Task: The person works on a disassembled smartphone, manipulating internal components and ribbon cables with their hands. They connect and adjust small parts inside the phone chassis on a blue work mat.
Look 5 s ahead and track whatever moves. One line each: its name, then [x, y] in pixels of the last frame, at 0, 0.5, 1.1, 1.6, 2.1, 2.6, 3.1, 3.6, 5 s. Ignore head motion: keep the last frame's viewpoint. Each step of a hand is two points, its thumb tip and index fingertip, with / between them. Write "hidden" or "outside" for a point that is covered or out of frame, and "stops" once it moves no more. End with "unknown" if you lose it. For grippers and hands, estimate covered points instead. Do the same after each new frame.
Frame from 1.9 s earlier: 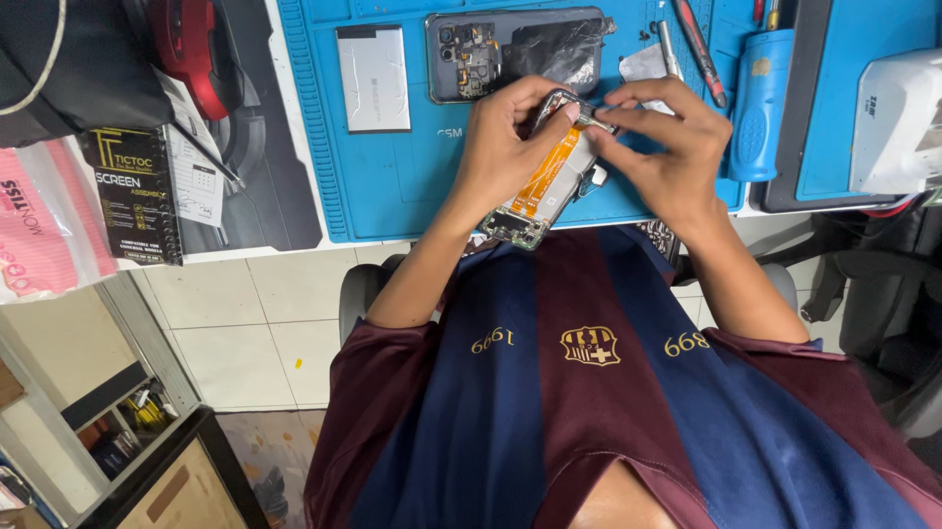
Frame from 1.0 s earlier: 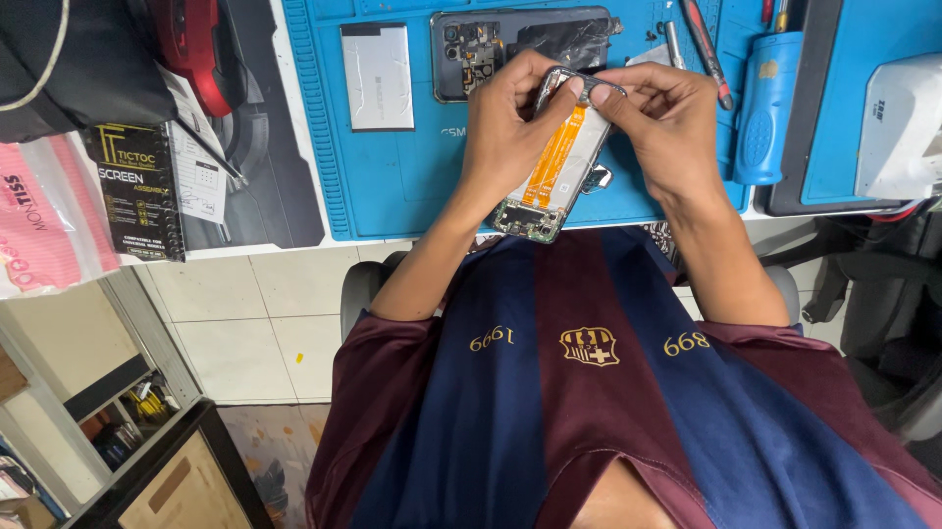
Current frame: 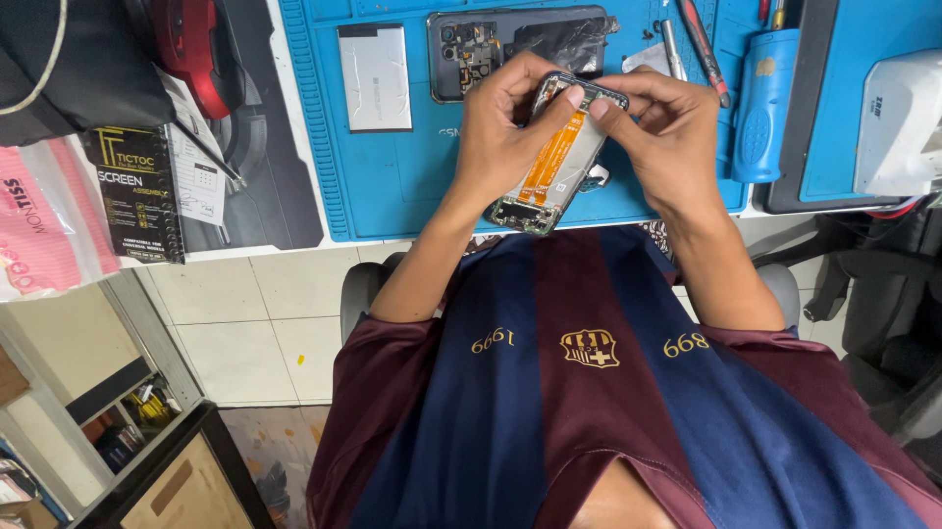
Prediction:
small green circuit board: [595, 97] [599, 92] [594, 97] [588, 82] [590, 83] [595, 83] [616, 73] [628, 61] [623, 76]
left hand: [578, 95]/[567, 94] [577, 107]/[580, 70] [575, 97]/[566, 87] [588, 98]/[578, 57] [588, 113]/[582, 48] [588, 110]/[582, 41] [589, 109]/[580, 41] [587, 103]/[566, 44] [534, 99]/[575, 89]
right hand: [593, 108]/[595, 83] [602, 100]/[604, 79] [594, 105]/[597, 82] [602, 108]/[613, 88] [612, 101]/[614, 85] [607, 97]/[618, 83] [640, 74]/[639, 71] [655, 57]/[654, 62] [650, 78]/[643, 73]

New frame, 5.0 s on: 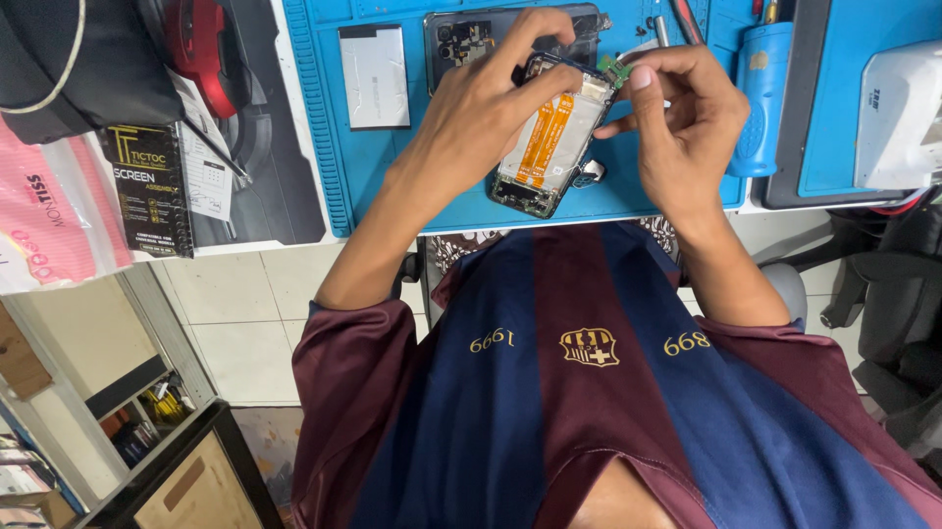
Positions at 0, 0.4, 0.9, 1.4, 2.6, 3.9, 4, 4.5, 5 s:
small green circuit board: [614, 69] [613, 70] [615, 70] [608, 70] [587, 82] [589, 91] stops
left hand: [527, 94]/[565, 82] [538, 91]/[566, 75] [539, 87]/[564, 71] [549, 92]/[549, 35] [573, 99]/[559, 34] [576, 101]/[579, 86] [577, 100]/[584, 85] [575, 99]/[579, 80] [577, 98]/[575, 86]
right hand: [640, 70]/[634, 66] [638, 70]/[633, 67] [642, 71]/[637, 67] [628, 77]/[624, 71] [592, 92]/[598, 89] [588, 98]/[612, 83] [591, 98]/[612, 82] [587, 100]/[606, 87] [582, 104]/[599, 80]

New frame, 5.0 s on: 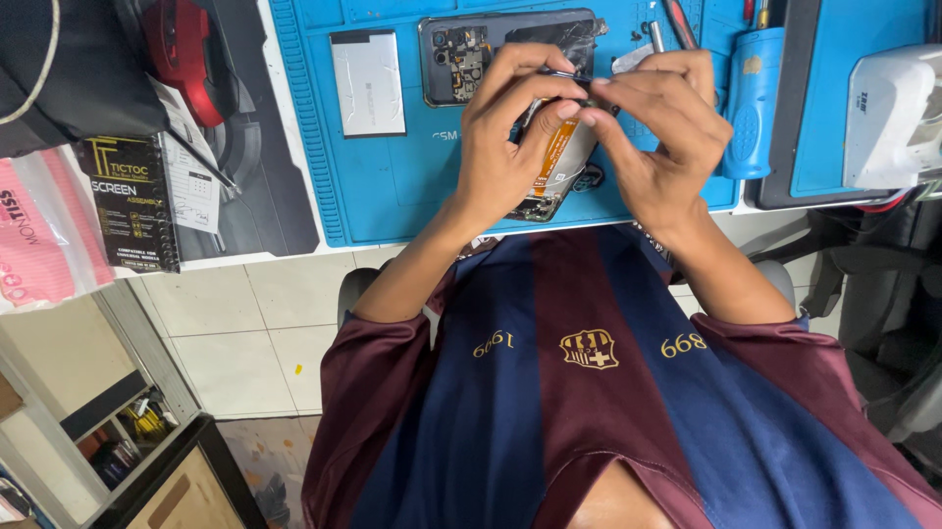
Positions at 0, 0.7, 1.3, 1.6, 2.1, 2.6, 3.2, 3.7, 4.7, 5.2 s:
left hand: [577, 103]/[575, 91] [573, 106]/[575, 65] [570, 112]/[567, 65] [573, 114]/[565, 71] [575, 115]/[568, 73] [576, 115]/[566, 73] [570, 110]/[565, 77] [569, 113]/[566, 80] [577, 115]/[578, 104] [584, 120]/[583, 106]
right hand: [581, 109]/[599, 86] [597, 110]/[607, 93] [592, 108]/[598, 102] [592, 103]/[596, 108] [594, 102]/[602, 116] [588, 99]/[604, 86] [586, 117]/[595, 89] [585, 113]/[596, 97] [595, 120]/[613, 108] [602, 113]/[614, 106]

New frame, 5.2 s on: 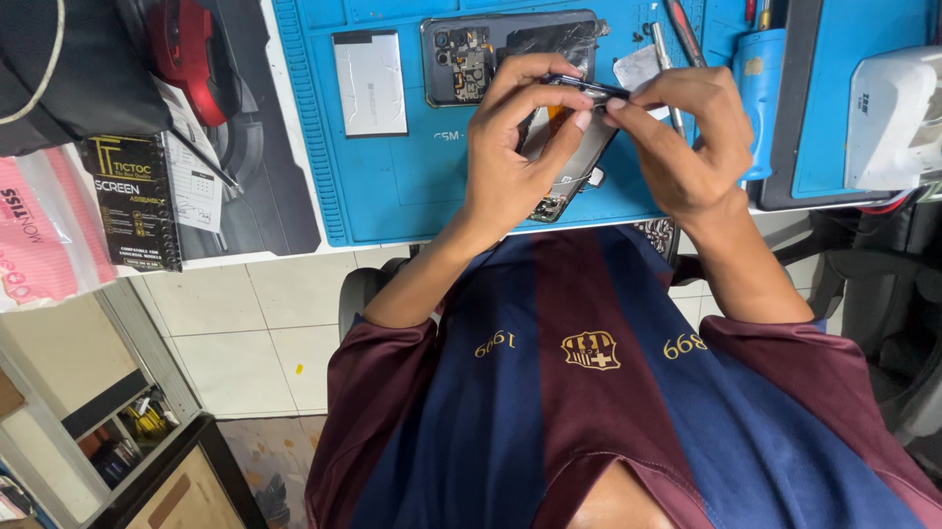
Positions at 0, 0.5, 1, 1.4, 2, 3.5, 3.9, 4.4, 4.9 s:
right hand: [603, 110]/[615, 103] [602, 104]/[617, 96] [604, 123]/[610, 99] [609, 121]/[612, 97] [620, 116]/[627, 100] [613, 122]/[613, 106] [610, 124]/[624, 106] [612, 116]/[625, 104] [625, 106]/[638, 102]

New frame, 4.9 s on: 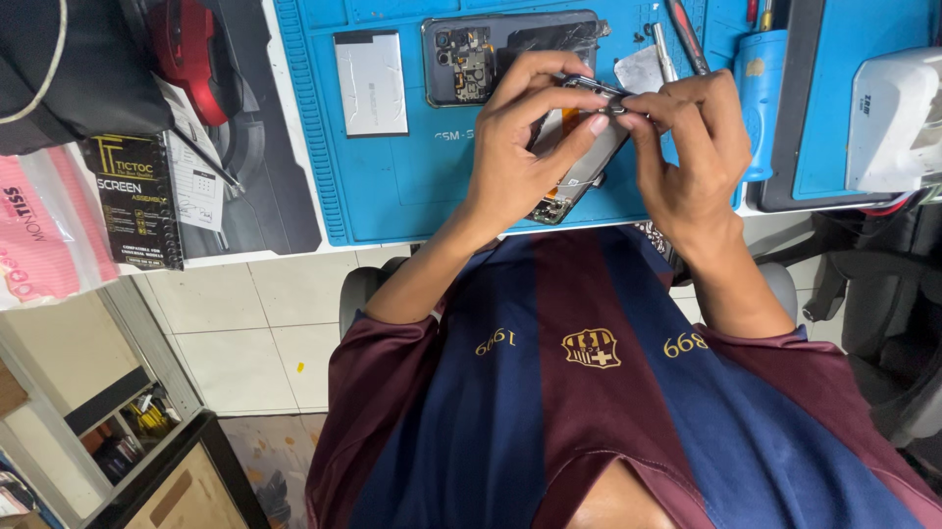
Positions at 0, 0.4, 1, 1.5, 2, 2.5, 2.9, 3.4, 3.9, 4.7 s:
right hand: [626, 106]/[639, 102] [608, 127]/[623, 109] [612, 133]/[620, 105] [606, 129]/[624, 111] [606, 122]/[624, 104] [605, 122]/[618, 104] [606, 121]/[621, 105] [607, 120]/[615, 107] [611, 114]/[619, 104] [605, 123]/[620, 117]

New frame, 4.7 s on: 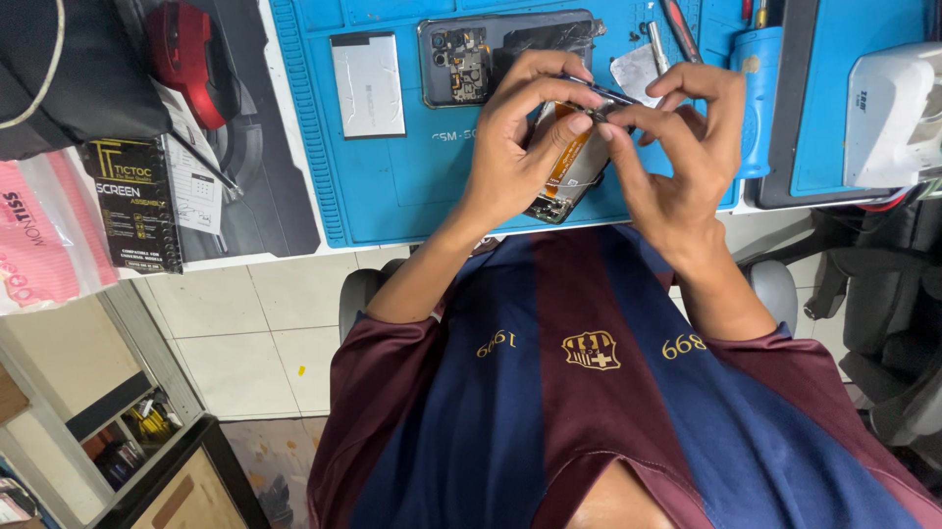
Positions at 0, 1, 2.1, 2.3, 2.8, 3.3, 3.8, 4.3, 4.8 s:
open phone chassis with orange ribbon cables: [573, 150] [573, 153] [571, 149] [571, 149] [572, 149] [573, 150] [578, 159] [592, 166] [597, 181]
small green circuit board: [602, 115] [605, 122] [605, 110] [599, 109] [597, 102] [602, 97] [596, 81] [608, 81] [617, 96]
left hand: [590, 119]/[590, 102] [598, 140]/[592, 118] [592, 118]/[591, 104] [576, 105]/[594, 98] [571, 98]/[590, 78] [586, 111]/[594, 68] [586, 111]/[585, 38] [597, 121]/[591, 47] [607, 138]/[603, 61]
right hand: [604, 123]/[619, 117] [609, 140]/[616, 136] [615, 131]/[609, 128] [615, 127]/[609, 126] [611, 118]/[608, 116] [608, 113]/[626, 106] [598, 91]/[611, 83] [622, 102]/[627, 81] [643, 117]/[632, 99]

